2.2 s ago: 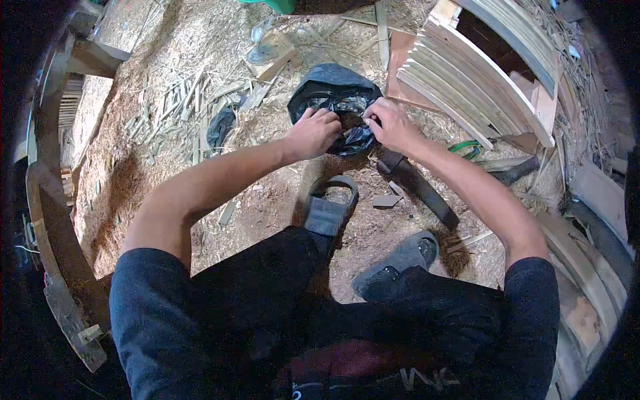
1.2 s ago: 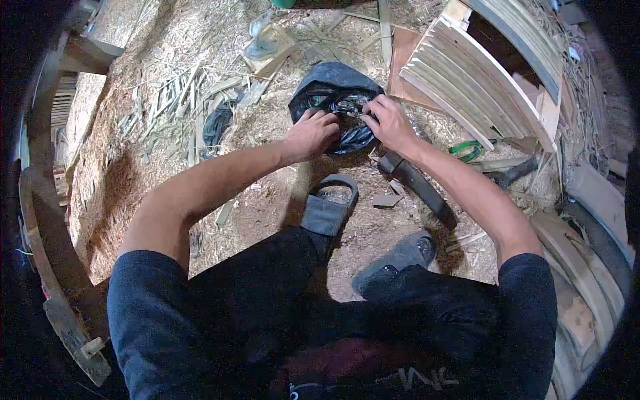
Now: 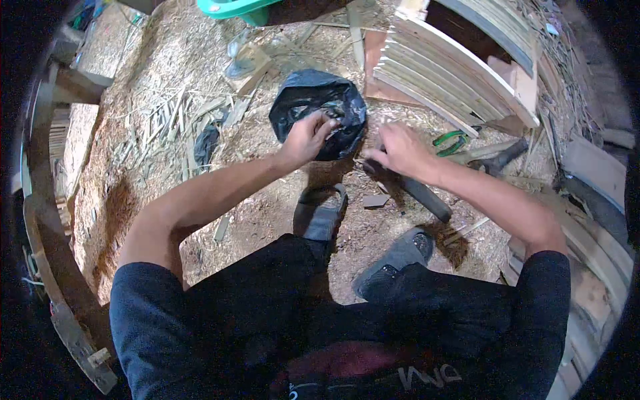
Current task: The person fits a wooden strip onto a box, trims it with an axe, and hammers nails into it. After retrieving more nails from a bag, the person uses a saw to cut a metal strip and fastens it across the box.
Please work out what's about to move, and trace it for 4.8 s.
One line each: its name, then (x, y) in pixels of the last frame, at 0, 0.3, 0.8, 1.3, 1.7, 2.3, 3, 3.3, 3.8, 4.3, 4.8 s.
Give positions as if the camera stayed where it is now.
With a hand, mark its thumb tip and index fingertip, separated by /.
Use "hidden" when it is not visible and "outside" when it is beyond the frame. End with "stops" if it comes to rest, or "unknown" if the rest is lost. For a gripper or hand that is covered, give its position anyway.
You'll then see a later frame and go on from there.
axe with dark wooden handle: (402, 178) (405, 175) (433, 178) (523, 46) (472, 12) stops
small metal nail: (335, 122) (369, 155) (413, 5) outside outside outside outside outside outside outside outside
left hand: (334, 123)/(327, 127) (368, 155)/(359, 156) (412, 1)/outside outside outside outside outside outside outside outside outside
right hand: (367, 154)/(385, 139) (384, 182)/(399, 158) (424, 197)/(434, 164) (516, 4)/(522, 16) outside outside stops

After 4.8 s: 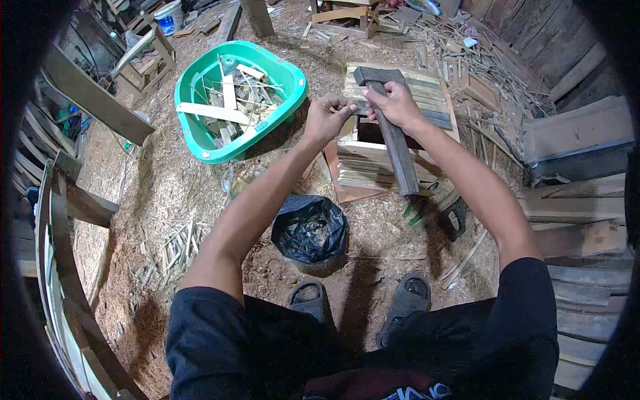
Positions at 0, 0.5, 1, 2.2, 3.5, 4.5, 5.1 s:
axe with dark wooden handle: (387, 112) (385, 112) (387, 113) (378, 87) (381, 87) (386, 75) (380, 90)
left hand: (354, 109)/(351, 104) (347, 101)/(346, 101) (350, 104)/(347, 104) (350, 108)/(346, 106) (349, 106)/(347, 106) (344, 101)/(347, 115) (344, 103)/(346, 116)
right hand: (362, 90)/(373, 93) (363, 90)/(371, 94) (363, 90)/(371, 95) (367, 102)/(380, 89) (370, 102)/(383, 86) (369, 90)/(383, 74) (369, 105)/(382, 91)

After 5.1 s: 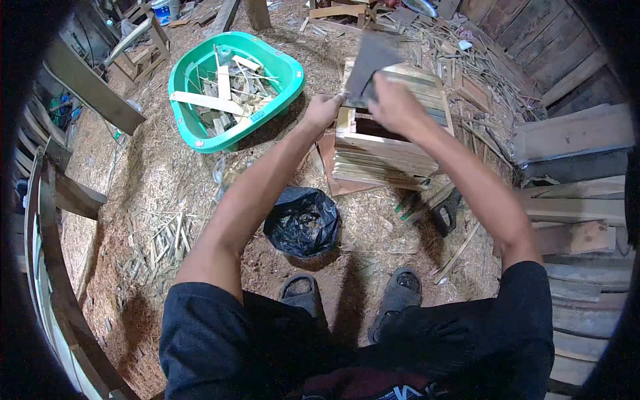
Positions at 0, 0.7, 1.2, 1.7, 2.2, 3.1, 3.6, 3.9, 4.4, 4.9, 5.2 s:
axe with dark wooden handle: (381, 84) (392, 74) (389, 87) (391, 94) (390, 94) (377, 83) (372, 82) (375, 81) (376, 73) (381, 63) (376, 75)
left hand: (342, 96)/(343, 109) (342, 95)/(345, 108) (342, 98)/(338, 109) (354, 99)/(344, 95) (352, 98)/(343, 97) (351, 100)/(345, 98) (350, 105)/(346, 100) (348, 108)/(348, 103) stops
right hand: (369, 98)/(383, 85) (373, 89)/(388, 76) (373, 96)/(387, 82) (373, 100)/(387, 86) (373, 99)/(386, 85) (375, 100)/(381, 83) (369, 100)/(379, 85) (372, 95)/(378, 80) (366, 87)/(377, 72) (369, 78)/(380, 62) (375, 91)/(380, 77)

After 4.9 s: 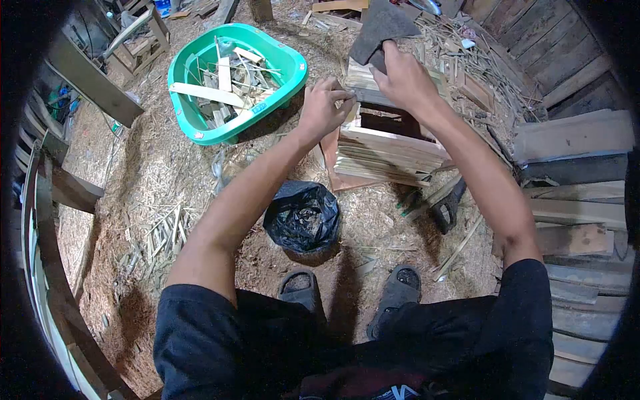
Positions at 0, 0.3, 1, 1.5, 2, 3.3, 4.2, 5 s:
axe with dark wooden handle: (389, 57) (383, 69) (383, 82) (396, 66) (395, 60) (382, 84) (387, 74) (397, 63)
left hand: (351, 103)/(351, 98) (351, 103)/(352, 98) (351, 104)/(351, 98) (347, 91)/(344, 105) stops
right hand: (376, 72)/(388, 56) (382, 85)/(387, 71) (377, 95)/(385, 81) (380, 76)/(395, 68) (378, 74)/(391, 62) (372, 95)/(383, 82) (374, 91)/(386, 77) (380, 72)/(392, 62)

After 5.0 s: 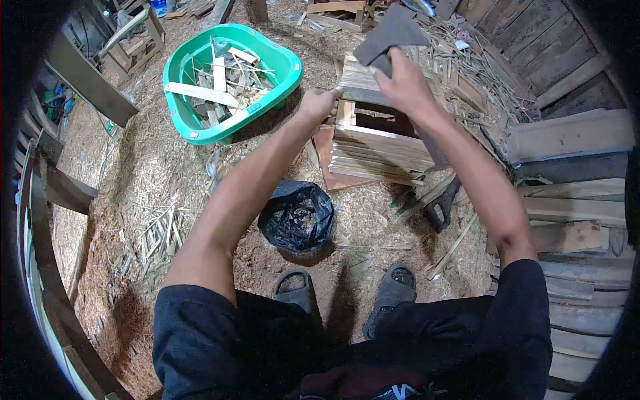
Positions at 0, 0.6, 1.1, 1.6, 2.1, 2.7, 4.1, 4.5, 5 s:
axe with dark wooden handle: (392, 63) (377, 86) (391, 97) (387, 77) (388, 72) (381, 93) (387, 86) (389, 76) (377, 100)
left hand: (341, 88)/(343, 101) (340, 89)/(340, 102) (340, 87)/(339, 105) (341, 88)/(340, 106) (339, 89)/(338, 106) (340, 89)/(338, 104) (339, 88)/(338, 104) (336, 88)/(330, 103) (338, 87)/(336, 104)
right hand: (374, 71)/(387, 62) (369, 103)/(380, 89) (376, 105)/(379, 79) (375, 89)/(380, 64) (375, 82)/(384, 59) (375, 102)/(380, 77) (374, 99)/(382, 74) (374, 94)/(381, 72) (372, 113)/(375, 88)

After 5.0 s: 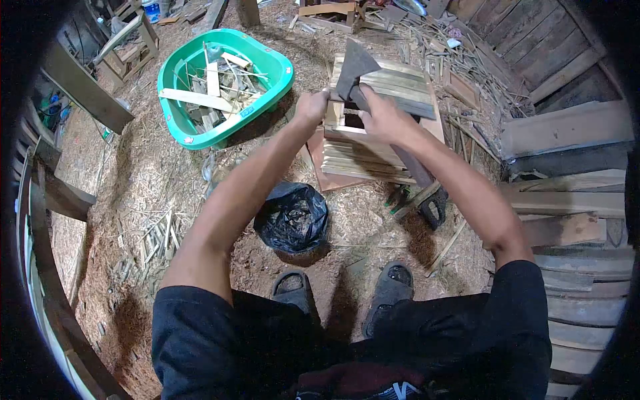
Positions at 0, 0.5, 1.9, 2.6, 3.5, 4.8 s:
axe with dark wooden handle: (366, 100) (367, 93) (365, 99) (371, 84) (366, 91) (363, 83)
right hand: (361, 113)/(364, 89) (360, 101)/(365, 78) (365, 109)/(368, 84) (362, 93)/(367, 69) (362, 100)/(362, 80) (357, 93)/(360, 75)

